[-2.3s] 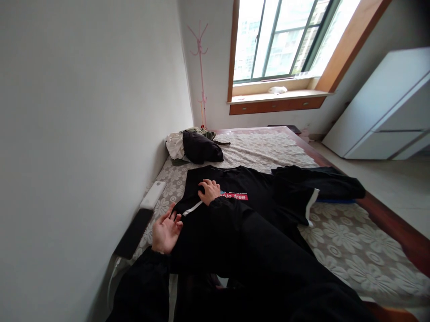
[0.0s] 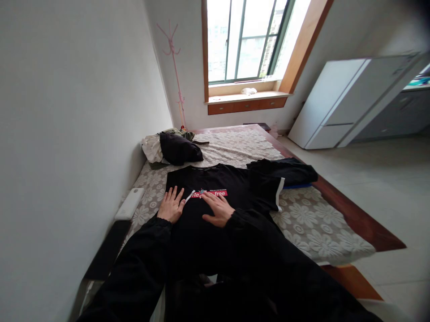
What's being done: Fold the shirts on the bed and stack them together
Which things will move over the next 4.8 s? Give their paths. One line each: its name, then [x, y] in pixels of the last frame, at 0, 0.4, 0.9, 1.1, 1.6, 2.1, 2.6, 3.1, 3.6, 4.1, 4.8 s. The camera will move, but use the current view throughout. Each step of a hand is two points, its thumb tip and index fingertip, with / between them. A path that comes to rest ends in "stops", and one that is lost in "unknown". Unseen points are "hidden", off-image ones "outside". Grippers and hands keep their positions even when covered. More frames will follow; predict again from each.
left hand: [187, 202]/[187, 192] [208, 203]/[202, 195] [267, 225]/[258, 199] [267, 227]/[259, 200] [231, 181]/[241, 183] [235, 184]/[236, 186] [238, 192]/[230, 174] [234, 185]/[230, 183] [232, 188]/[234, 181] [231, 191]/[234, 182] [226, 191]/[235, 185]
right hand: [205, 217]/[200, 196] [276, 201]/[283, 200] [272, 193]/[276, 187] [270, 193]/[270, 184] [253, 207]/[245, 188] [268, 223]/[262, 208] [275, 221]/[270, 209] [254, 240]/[246, 219] [232, 206]/[237, 201] [231, 214]/[230, 198] [253, 210]/[250, 208]

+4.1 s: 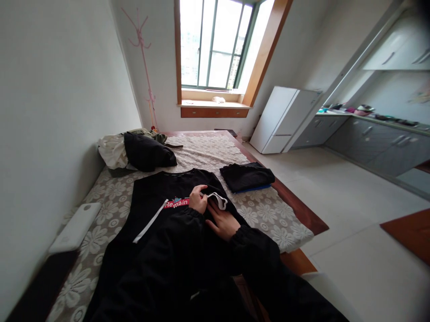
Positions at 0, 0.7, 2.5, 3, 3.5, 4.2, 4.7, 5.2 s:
left hand: [206, 197]/[208, 188] [201, 197]/[210, 191] [205, 197]/[209, 191] [199, 169]/[196, 171] [197, 168]/[194, 170] [200, 170]/[200, 168] [202, 171]/[203, 172] [198, 171]/[201, 173]
right hand: [207, 221]/[205, 204] [227, 215]/[224, 213] [214, 176]/[214, 170] [217, 174]/[217, 172] unknown

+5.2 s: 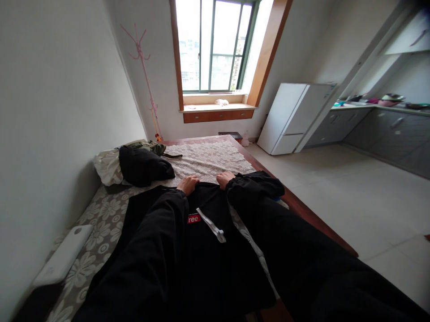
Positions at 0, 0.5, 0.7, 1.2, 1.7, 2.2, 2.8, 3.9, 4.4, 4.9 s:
black T-shirt with white trim and red print: [183, 250] [183, 250] [182, 249] [181, 250] [178, 254] [181, 254] [185, 258] [183, 264] [184, 262] [182, 260]
left hand: [196, 184]/[200, 185] [200, 183]/[199, 181] [198, 182]/[200, 179] [217, 196]/[219, 189] [222, 193]/[220, 191] [223, 189]/[221, 189] [234, 232]/[234, 221] [220, 240]/[229, 237] [222, 235]/[224, 237] [227, 242]/[225, 239]
right hand: [221, 186]/[219, 184] [217, 185]/[217, 182] [216, 184]/[216, 181] [219, 190]/[216, 187] [246, 242]/[246, 237] [252, 248]/[251, 253] [248, 251]/[245, 237] [235, 272]/[227, 256] [241, 248]/[234, 237] [242, 241]/[232, 235]

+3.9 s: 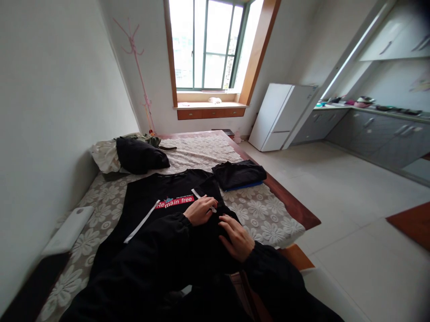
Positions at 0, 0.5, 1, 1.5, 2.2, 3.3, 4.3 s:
left hand: [210, 213]/[218, 210] [212, 209]/[214, 211] [216, 214]/[215, 213] [214, 221]/[216, 220] [216, 218]/[219, 216] [207, 212]/[213, 206] [204, 188]/[201, 186]
right hand: [223, 236]/[216, 225] [228, 219]/[222, 211] [230, 214]/[221, 210] [227, 214]/[223, 214] [226, 215]/[224, 214] [233, 217]/[224, 207] [214, 216]/[213, 199]

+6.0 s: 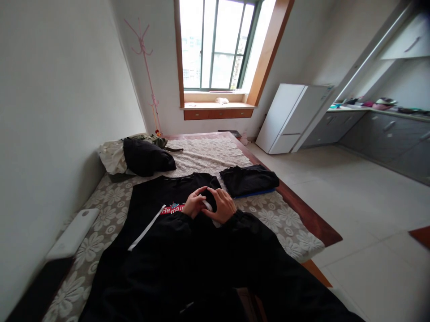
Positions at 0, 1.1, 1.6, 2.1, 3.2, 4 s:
right hand: [204, 208]/[207, 188] [207, 202]/[199, 192] [201, 208]/[196, 194] [199, 220]/[196, 195] [239, 240]/[233, 234] [241, 228]/[234, 223]

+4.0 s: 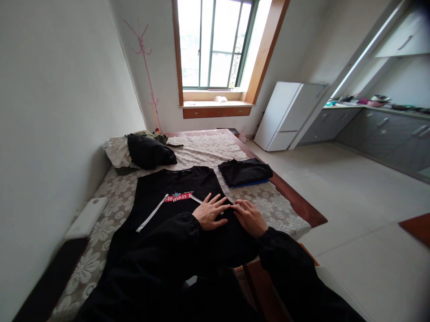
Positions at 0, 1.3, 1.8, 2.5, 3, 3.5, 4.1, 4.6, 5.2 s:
black T-shirt with white trim and red print: [188, 225] [184, 232] [185, 235] [184, 231] [185, 207] [188, 203] stops
left hand: [228, 223]/[233, 207] [116, 318]/[115, 297] unknown
right hand: [236, 213]/[231, 209] [238, 280]/[237, 277] [259, 308]/[256, 295] [270, 208]/[267, 209] [223, 165]/[223, 168] [219, 161]/[222, 161] [217, 164]/[215, 161] stops

